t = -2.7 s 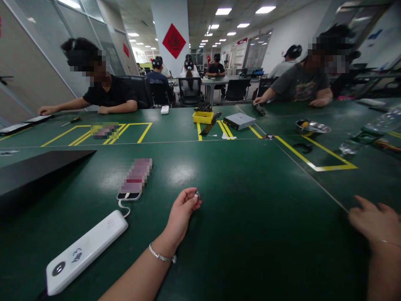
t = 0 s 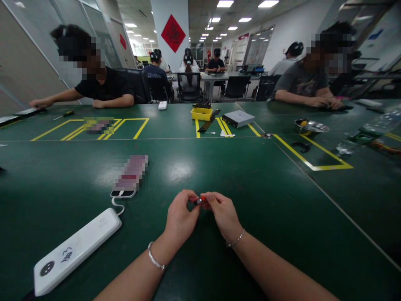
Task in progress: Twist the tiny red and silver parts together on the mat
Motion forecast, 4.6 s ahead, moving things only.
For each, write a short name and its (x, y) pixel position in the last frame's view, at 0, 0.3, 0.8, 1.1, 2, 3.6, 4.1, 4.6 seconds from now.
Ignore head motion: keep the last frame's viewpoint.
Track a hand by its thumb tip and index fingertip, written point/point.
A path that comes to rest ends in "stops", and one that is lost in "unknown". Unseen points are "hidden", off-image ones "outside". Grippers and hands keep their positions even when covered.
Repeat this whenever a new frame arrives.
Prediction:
tiny silver metal part: (198, 201) (197, 200) (198, 197) (261, 180) (375, 224) hidden hidden hidden
tiny red plastic part: (203, 199) (201, 198) (201, 197) (262, 176) (376, 223) stops
left hand: (197, 204)/(197, 201) (196, 202)/(195, 198) (201, 205)/(199, 191) (194, 199)/(189, 183) (185, 208)/(191, 186) (199, 207)/(201, 195) (198, 208)/(201, 196) (205, 212)/(206, 197)
right hand: (206, 193)/(201, 197) (208, 194)/(199, 195) (202, 197)/(201, 194) (264, 179)/(262, 176) (311, 190)/(311, 183) (354, 215)/(363, 218) (357, 214)/(375, 221) (263, 196)/(259, 196)

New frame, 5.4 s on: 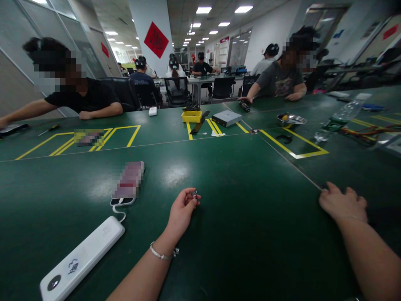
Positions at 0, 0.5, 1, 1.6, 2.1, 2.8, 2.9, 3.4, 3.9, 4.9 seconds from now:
tiny silver metal part: (195, 195) (195, 192) (197, 194) (193, 193) (196, 194) (194, 195) (193, 195) (218, 181) (257, 186) (349, 199)
tiny red plastic part: hidden hidden (204, 187) (204, 188) (201, 189) (198, 192) (197, 192) (218, 176) (264, 184) (353, 198)
left hand: (196, 199)/(196, 191) (196, 197)/(195, 188) (197, 197)/(198, 193) (194, 198)/(194, 190) (195, 200)/(196, 195) (194, 199)/(191, 195) (194, 199)/(191, 195) (196, 199)/(189, 183) (185, 195)/(182, 183) (197, 206)/(201, 191)
right hand: (321, 190)/(320, 185) (288, 185)/(285, 184) (207, 186)/(205, 185) (208, 186)/(205, 188) (203, 189)/(204, 191) (207, 189)/(198, 191) (207, 190)/(197, 191) (221, 179)/(220, 177) (336, 192)/(335, 194) (204, 207)/(198, 194)

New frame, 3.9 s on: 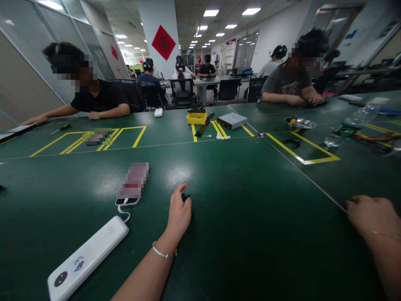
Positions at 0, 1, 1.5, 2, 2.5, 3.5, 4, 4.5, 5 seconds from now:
tiny silver metal part: (268, 194) (362, 211) hidden hidden hidden (201, 200) (201, 199) stops
tiny red plastic part: (270, 191) (367, 211) hidden hidden hidden hidden (313, 191) (209, 200) (208, 196)
left hand: (188, 198)/(186, 186) (200, 210)/(205, 194) (203, 210)/(205, 196) (202, 210)/(205, 197) (202, 210)/(205, 197) (203, 202)/(203, 196) (202, 202)/(202, 196) (200, 200)/(201, 194) (201, 202)/(198, 197)
right hand: (347, 202)/(346, 204) (207, 210)/(201, 197) (326, 189)/(342, 189) (350, 200)/(353, 202) unknown

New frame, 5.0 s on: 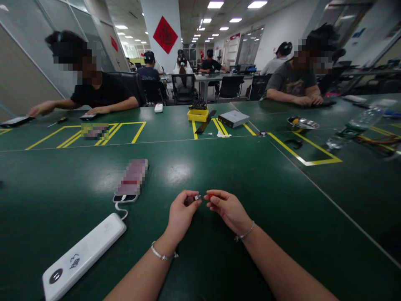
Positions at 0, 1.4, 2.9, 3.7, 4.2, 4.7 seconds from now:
tiny silver metal part: (197, 197) (202, 198) (201, 202) (226, 191) (346, 207) hidden
tiny red plastic part: (209, 197) (211, 197) (206, 199) (228, 190) (350, 204) hidden
right hand: (211, 198)/(208, 194) (214, 195)/(211, 192) (213, 196)/(205, 198) (233, 188)/(231, 187) (350, 206)/(343, 205) (328, 198)/(319, 192)

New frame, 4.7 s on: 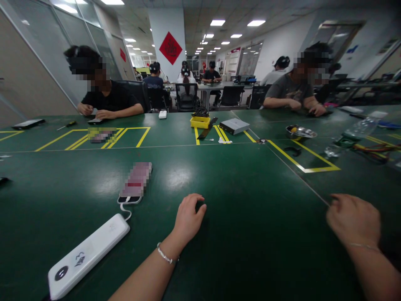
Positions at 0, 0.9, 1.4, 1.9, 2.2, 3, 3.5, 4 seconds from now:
tiny silver metal part: hidden hidden hidden hidden (321, 199) (202, 200) stops
tiny red plastic part: hidden hidden hidden hidden hidden (357, 218) (329, 203) (211, 196)
left hand: (203, 206)/(205, 201) (208, 217)/(210, 202) (207, 218)/(210, 203) (208, 218)/(210, 203) (208, 216)/(210, 204) (202, 199)/(204, 195) (201, 200)/(203, 196) (203, 203)/(200, 196)
right hand: (326, 204)/(318, 199) (331, 206)/(348, 206) (349, 223)/(354, 220) (352, 217)/(356, 212) (317, 202)/(318, 200) (305, 199)/(309, 194) (326, 207)/(321, 208) (213, 194)/(211, 192)

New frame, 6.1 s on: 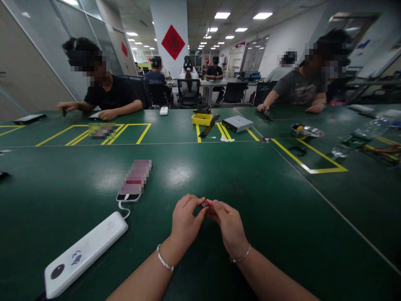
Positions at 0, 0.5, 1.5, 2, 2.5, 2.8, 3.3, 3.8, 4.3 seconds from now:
tiny silver metal part: (204, 205) (237, 195) (326, 216) (372, 228) hidden hidden hidden hidden hidden
tiny red plastic part: (207, 203) (239, 189) (315, 211) (375, 227) stops
left hand: (205, 207)/(207, 201) (205, 207)/(201, 190) (202, 202)/(201, 195) (203, 211)/(205, 196) (204, 210)/(204, 196) (204, 211)/(204, 196) (204, 211)/(204, 196) (204, 211)/(204, 196) (214, 222)/(218, 212)
right hand: (214, 202)/(206, 203) (242, 188)/(242, 186) (348, 209)/(354, 216) (208, 215)/(200, 202) (320, 195)/(332, 191) (336, 208)/(352, 208) (348, 221)/(362, 221) unknown

